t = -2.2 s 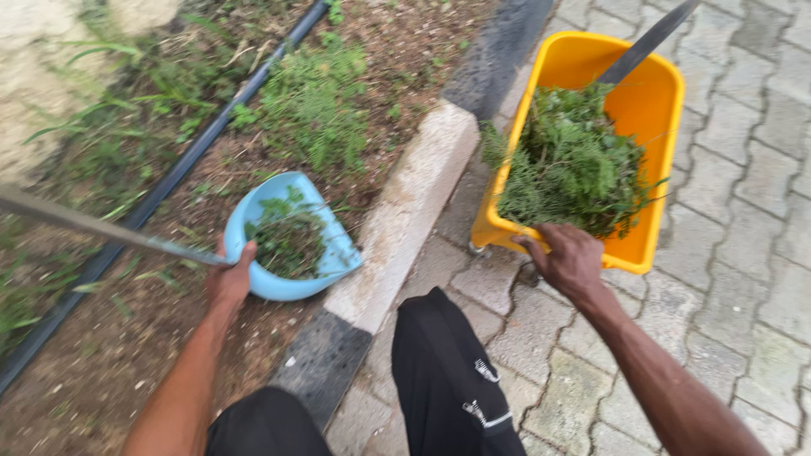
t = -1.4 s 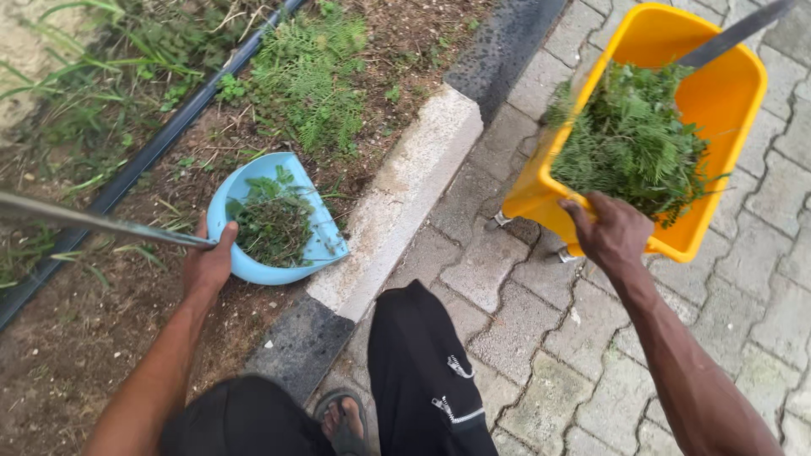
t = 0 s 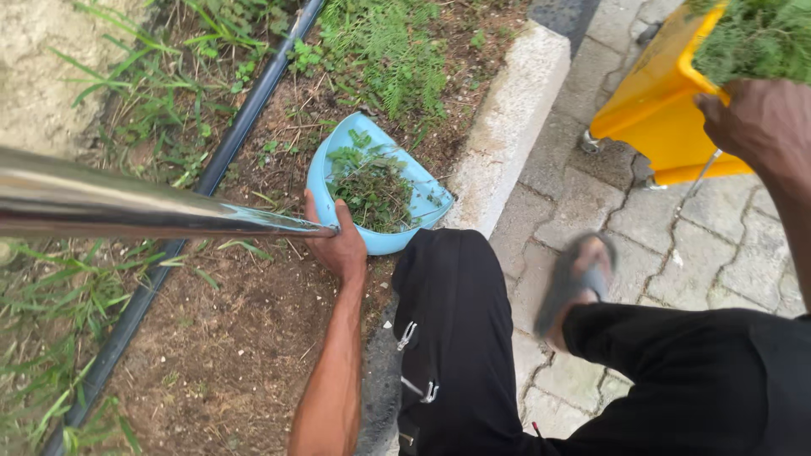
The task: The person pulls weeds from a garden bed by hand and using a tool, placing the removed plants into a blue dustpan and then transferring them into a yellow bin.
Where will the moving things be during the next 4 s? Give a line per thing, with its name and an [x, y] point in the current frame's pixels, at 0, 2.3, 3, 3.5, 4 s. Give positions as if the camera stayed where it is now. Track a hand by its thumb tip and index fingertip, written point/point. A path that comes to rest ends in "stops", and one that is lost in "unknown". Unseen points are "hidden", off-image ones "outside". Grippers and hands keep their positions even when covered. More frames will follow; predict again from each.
blue dustpan with long metal handle: [374, 185] [362, 196] [302, 188] [296, 189] [301, 200]
yellow wheeled bin: [691, 95] [666, 166] stops
handful of small green weeds: hidden [401, 108] [380, 111] [343, 30] [299, 80]
left hand: [340, 203]/[307, 193] [320, 196]/[293, 172] [265, 206]/[227, 192] [261, 203]/[220, 206] [266, 212]/[227, 221]
right hand: [699, 105]/[735, 116] [647, 128]/[650, 111] [393, 113]/[385, 102] [340, 34]/[338, 37] [297, 91]/[310, 73]

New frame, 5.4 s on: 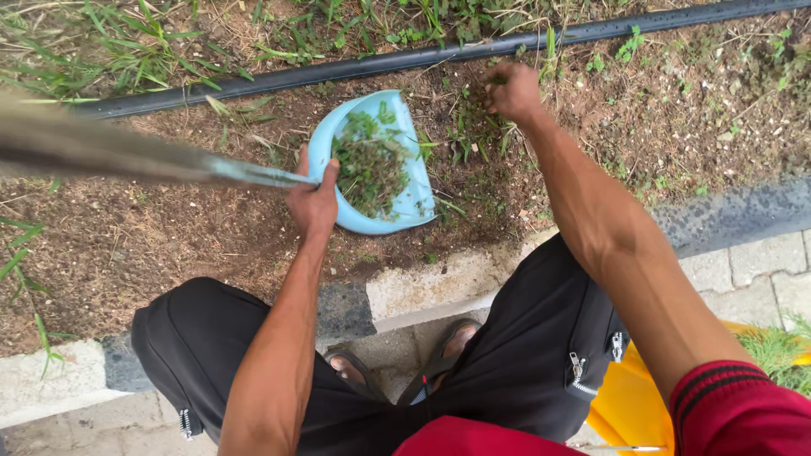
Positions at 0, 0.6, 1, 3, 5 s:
blue dustpan with long metal handle: [371, 163] [365, 172] [366, 173] [332, 178] [331, 185]
handful of small green weeds: [489, 89] [469, 119] [493, 115] hidden hidden
left hand: [337, 165]/[304, 147] [331, 183]/[295, 168] [332, 181]/[296, 166] [294, 188]/[263, 175] [294, 196]/[265, 185]
right hand: [492, 89]/[483, 82] [467, 124]/[466, 108] [493, 112]/[488, 118] [343, 25]/[338, 24] unknown

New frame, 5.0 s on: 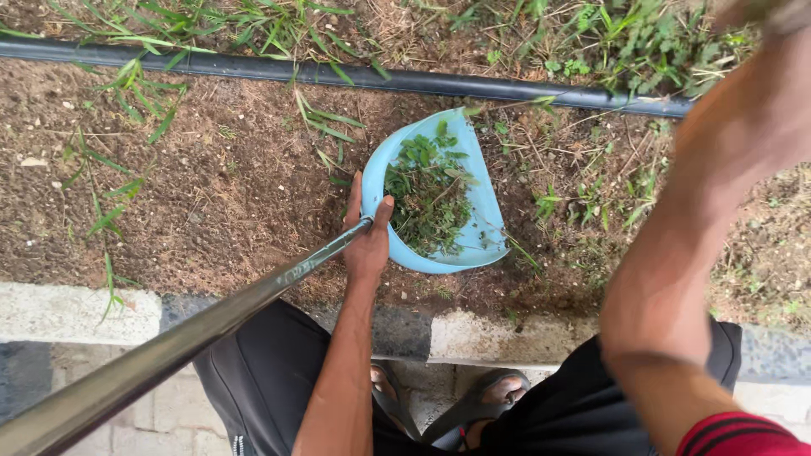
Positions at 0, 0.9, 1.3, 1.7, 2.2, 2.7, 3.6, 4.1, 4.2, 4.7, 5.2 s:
blue dustpan with long metal handle: [431, 193] [431, 184] [426, 188] [431, 201] [400, 217] [399, 215] [391, 206] [396, 207] [392, 203] [382, 199] [389, 196]
handful of small green weeds: hidden [477, 2] [531, 31] [446, 188] hidden hidden hidden hidden hidden hidden hidden
left hand: [392, 198]/[357, 173] [392, 186]/[356, 165] [392, 192]/[355, 167] [395, 205]/[356, 173] [362, 216]/[336, 203] [362, 215]/[343, 208] [349, 214]/[329, 202] [353, 216]/[333, 205] [350, 213]/[328, 201] [341, 209]/[317, 198] [341, 207]/[319, 199]

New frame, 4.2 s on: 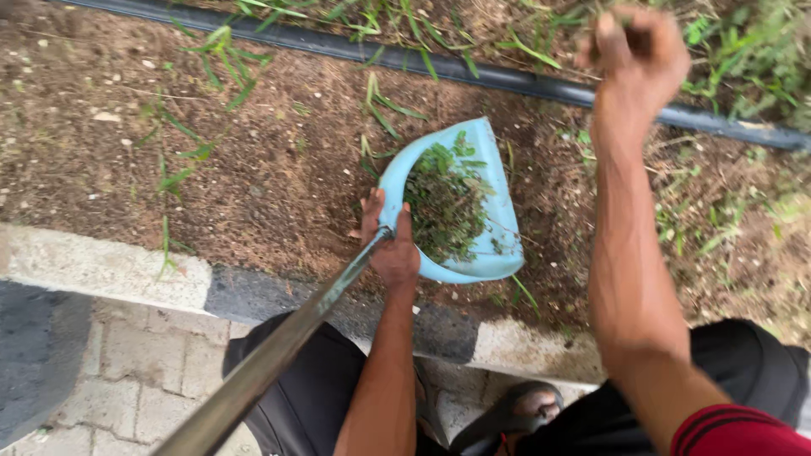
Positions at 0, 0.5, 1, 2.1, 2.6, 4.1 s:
blue dustpan with long metal handle: [450, 204] [439, 199] [445, 196] [472, 202] [489, 200] [530, 204]
left hand: [406, 211]/[386, 197] [397, 206]/[375, 193] [398, 204]/[376, 195] [422, 203]/[403, 181] [435, 201]/[418, 182] [484, 192]/[474, 171]
right hand: [599, 31]/[603, 32] [516, 112]/[536, 107] [583, 125]/[580, 119] [580, 196]/[566, 176] [528, 183]/[519, 169] [693, 175]/[692, 163]

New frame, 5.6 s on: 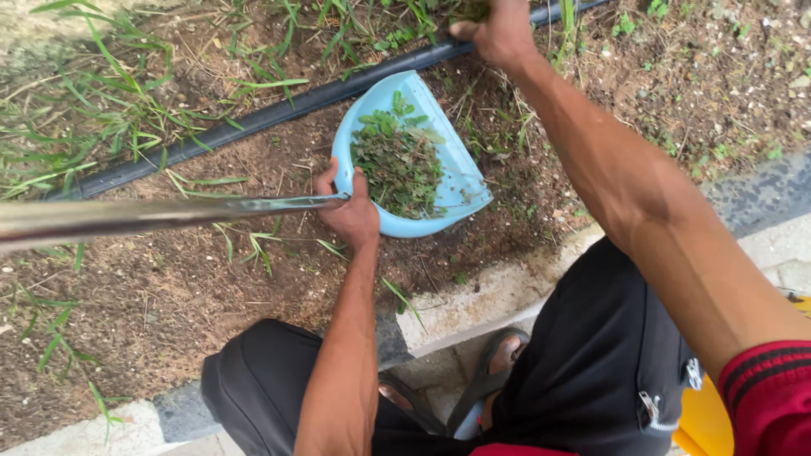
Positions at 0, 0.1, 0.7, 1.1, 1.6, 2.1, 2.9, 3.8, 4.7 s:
left hand: [356, 173]/[335, 162] [359, 170]/[339, 158] [369, 166]/[350, 157] [371, 166]/[351, 157] [370, 167]/[349, 154] [373, 165]/[353, 152] [375, 158]/[356, 146] stops
right hand: [465, 20]/[472, 14] [455, 24]/[459, 18] [466, 1]/outside unknown

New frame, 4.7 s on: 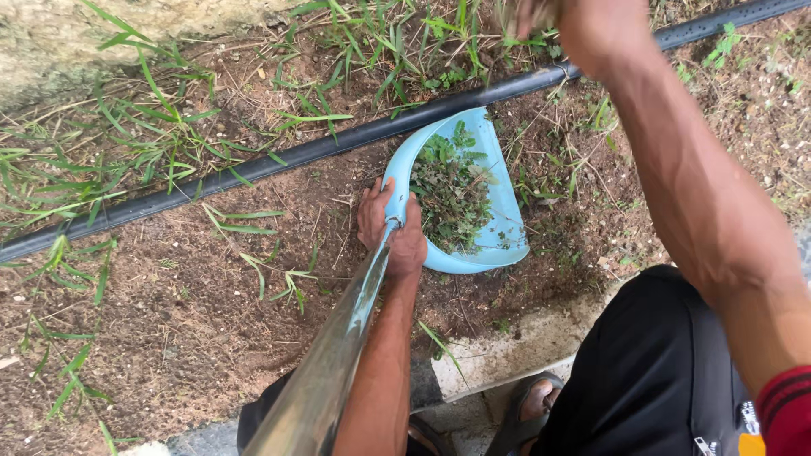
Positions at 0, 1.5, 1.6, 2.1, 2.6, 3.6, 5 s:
right hand: [522, 19]/[520, 16] [496, 3]/[491, 29] outside/[497, 22] [458, 56]/[456, 54] [444, 66]/[448, 64] [524, 30]/[534, 1] outside/[559, 9]

